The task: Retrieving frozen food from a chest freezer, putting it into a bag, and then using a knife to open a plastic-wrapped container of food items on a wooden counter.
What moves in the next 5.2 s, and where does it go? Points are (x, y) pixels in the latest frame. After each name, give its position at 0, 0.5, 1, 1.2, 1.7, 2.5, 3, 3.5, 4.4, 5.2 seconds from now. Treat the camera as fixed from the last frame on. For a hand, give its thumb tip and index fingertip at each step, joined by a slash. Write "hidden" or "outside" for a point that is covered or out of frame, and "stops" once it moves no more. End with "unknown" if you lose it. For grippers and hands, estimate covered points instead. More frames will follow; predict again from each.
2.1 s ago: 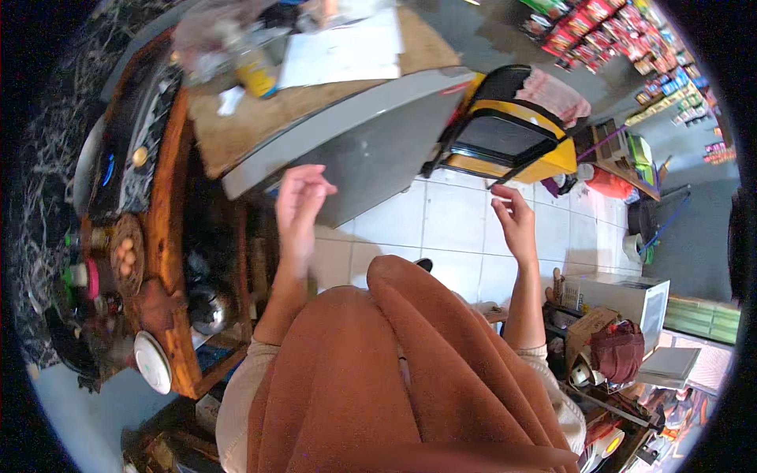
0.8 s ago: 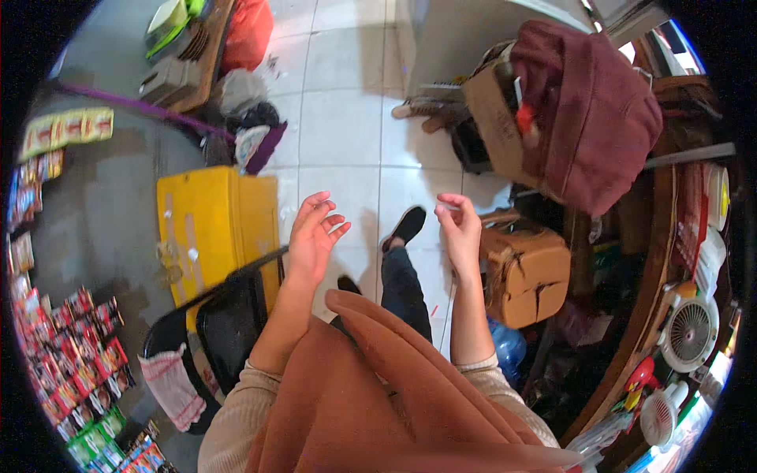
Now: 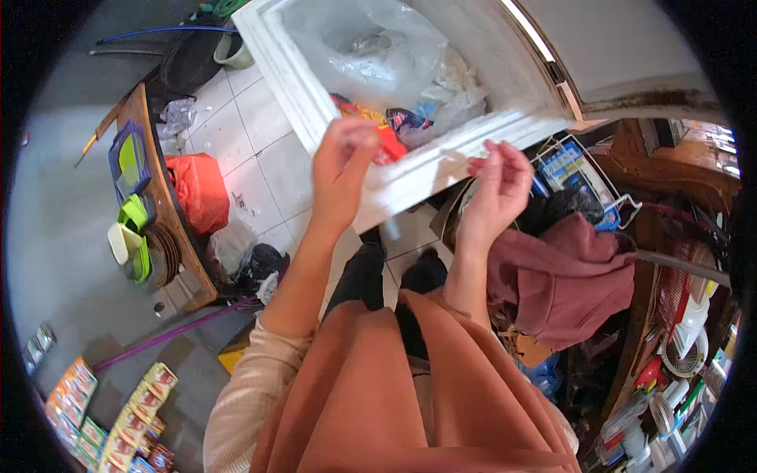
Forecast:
translucent plastic bag of frozen food: (450, 104) (453, 91) (439, 85) (444, 99) (454, 117) (438, 113) (434, 108) (425, 117) (425, 115) (425, 106)
left hand: (369, 139)/(374, 126) (449, 122)/(443, 109) (424, 74)/(423, 85) (446, 126)/(439, 132) (439, 149)/(445, 147) (401, 149)/(401, 145) (401, 142)/(398, 147) (400, 140)/(389, 143) (414, 134)/(402, 137) (431, 128)/(412, 138)
right hand: (494, 152)/(502, 145) (492, 83)/(495, 81) (470, 91)/(469, 74) (465, 93)/(462, 78) (449, 97)/(455, 73) (459, 98)/(461, 100) (459, 81)/(460, 68) (427, 141)/(425, 139) (453, 133)/(450, 134) (450, 113)/(447, 116)

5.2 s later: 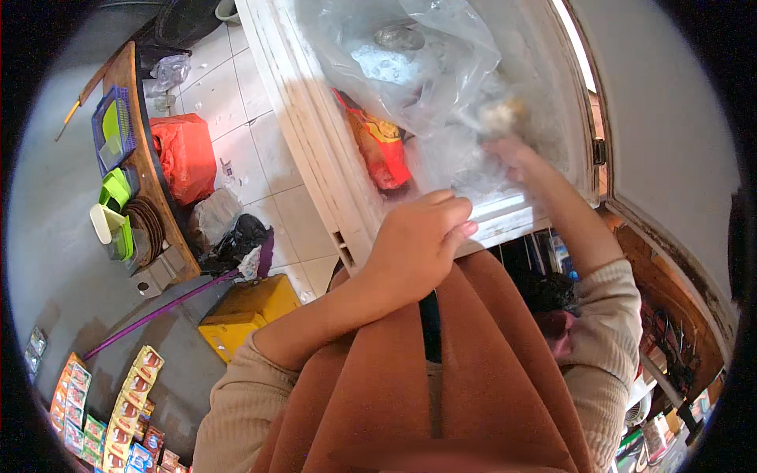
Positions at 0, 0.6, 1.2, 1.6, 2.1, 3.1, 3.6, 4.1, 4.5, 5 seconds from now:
translucent plastic bag of frozen food: (459, 154) (463, 163) (474, 166) (516, 181) (348, 458) (310, 464) (295, 447) (275, 435) (292, 449) (358, 449)
white chest freezer lid: (668, 148) (668, 148) (668, 148) (668, 148) (668, 148) hidden outside hidden hidden hidden
left hand: (467, 225)/(443, 225) (442, 251)/(419, 251) (417, 250)/(387, 256) (378, 310)/(353, 313) outside (301, 466)/(300, 468) (291, 452)/(293, 454) (278, 451)/(284, 446) (285, 455)/(288, 454) outside/(373, 466)
right hand: (476, 145)/(472, 144) (488, 114)/(482, 122) (531, 117)/(533, 117) (645, 103)/(630, 86) unknown

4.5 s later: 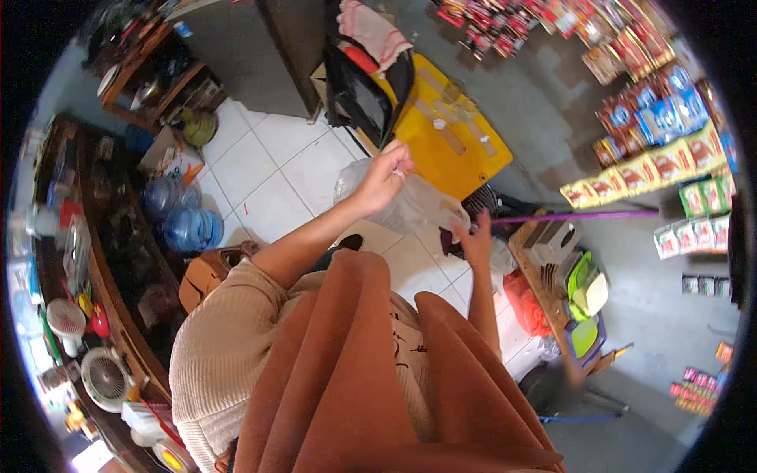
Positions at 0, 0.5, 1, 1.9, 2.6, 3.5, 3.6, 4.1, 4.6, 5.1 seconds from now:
translucent plastic bag of frozen food: (400, 201) (290, 173) (178, 82) outside outside outside outside outside outside outside
left hand: (408, 165)/(403, 170) (242, 133)/(249, 144) (144, 86)/(156, 87) unknown
right hand: (457, 222)/(476, 207) (357, 145)/(356, 140) (208, 48)/(211, 51) outside outside outside outside outside outside outside

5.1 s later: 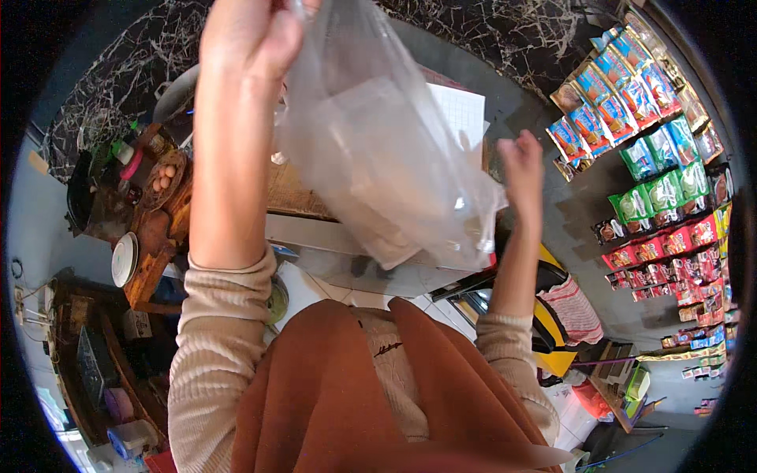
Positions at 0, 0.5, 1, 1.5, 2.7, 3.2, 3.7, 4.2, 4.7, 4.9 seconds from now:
translucent plastic bag of frozen food: (390, 154) (396, 155) (378, 191) (405, 159) (405, 162) (412, 165) (387, 159) (391, 157) (404, 160) (404, 153)
white gridded paper sheets: (450, 130) (450, 130) (450, 130) (450, 130) (450, 130) (450, 130) (451, 137) (454, 145) (471, 154) (473, 149)
left hand: outside (295, 32)/(292, 11) (341, 184)/(327, 129) (381, 124)/(400, 81) (364, 221)/(363, 210) (414, 198)/(424, 160) (426, 193)/(430, 166) (405, 176)/(408, 132) (375, 132)/(373, 122) (356, 119)/(350, 118)
right hand: (506, 149)/(520, 137) (509, 102)/(504, 89) (413, 248)/(386, 199) (431, 201)/(428, 134) (440, 210)/(481, 157) (483, 217)/(511, 180) (473, 191)/(481, 168) (483, 146)/(493, 139) (478, 178)/(484, 186) (463, 175)/(471, 177)

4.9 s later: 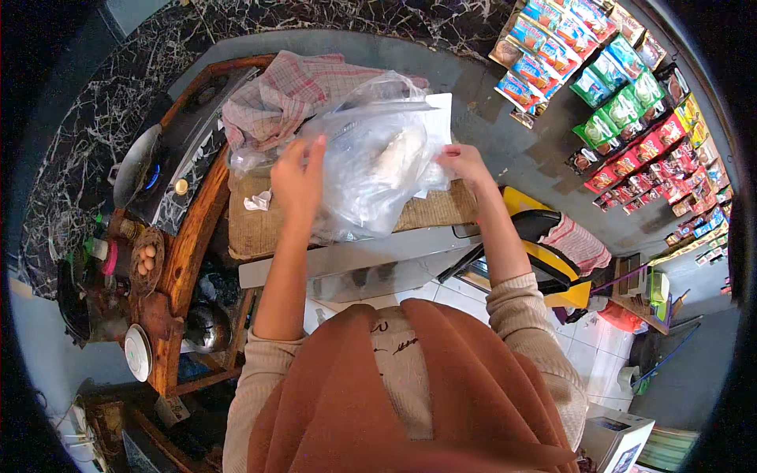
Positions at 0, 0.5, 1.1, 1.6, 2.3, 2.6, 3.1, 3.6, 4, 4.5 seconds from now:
translucent plastic bag of frozen food: (373, 160) (354, 172) (368, 171) (358, 171) (348, 173) (338, 173) (340, 182) (341, 185) (336, 192) (328, 199)
clear plastic food container: (384, 154) (364, 176) (392, 181) (385, 163) (376, 176) (357, 152) (343, 144) (338, 146) (329, 147) (331, 145)
block of pale frozen food pieces: (396, 160) (381, 188) (401, 190) (397, 178) (382, 179) (360, 152) (337, 149) (331, 150) (322, 152) (321, 147)
left hand: (317, 143)/(310, 145) (306, 152)/(287, 150) (388, 220)/(382, 180) (346, 159)/(330, 143) (368, 203)/(371, 167) (347, 178)/(346, 141) (328, 179)/(327, 136) (325, 171)/(318, 135) (294, 163)/(290, 151) (283, 153)/(291, 147)
right hand: (430, 158)/(437, 157) (403, 156)/(401, 154) (442, 172)/(434, 165) (391, 169)/(412, 168) (402, 188)/(412, 173) (379, 183)/(392, 159) (380, 181)/(380, 156) (363, 177)/(380, 167) (350, 183)/(355, 172) (356, 136)/(329, 154)

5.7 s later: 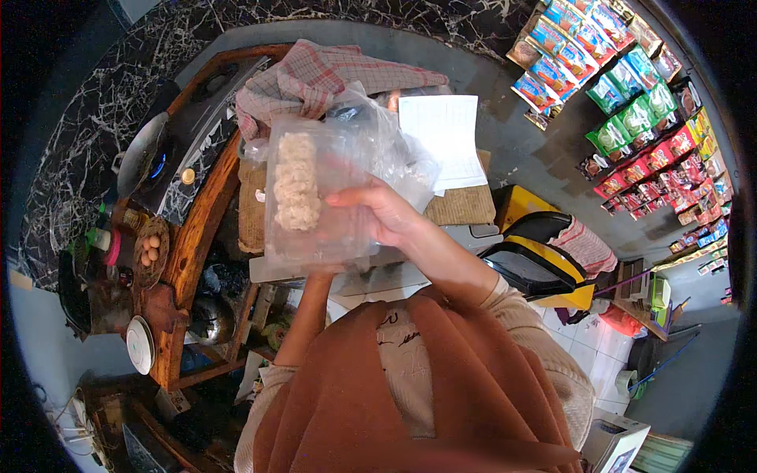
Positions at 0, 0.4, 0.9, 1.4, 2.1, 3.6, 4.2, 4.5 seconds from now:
translucent plastic bag of frozen food: (381, 154) (355, 157) (367, 177) stops
clear plastic food container: (317, 195) (440, 217) (471, 208) (475, 186) (463, 201) (475, 219) stops
block of pale frozen food pieces: (297, 181) (432, 203) (463, 195) (467, 184) (460, 203) (456, 198) (461, 189) (463, 194)
left hand: (324, 236)/(287, 204) (342, 196)/(331, 167) (462, 274)/(472, 232) (464, 215)/(459, 190) (416, 185)/(411, 180) (453, 218)/(441, 189) (446, 200)/(436, 188) (443, 195)/(437, 184)
right hand: (333, 199)/(319, 168) (460, 235)/(453, 194) (476, 212)/(471, 207) (498, 194)/(500, 186) (478, 196)/(478, 178) (464, 211)/(452, 181) (472, 206)/(467, 171) (474, 208)/(468, 183)

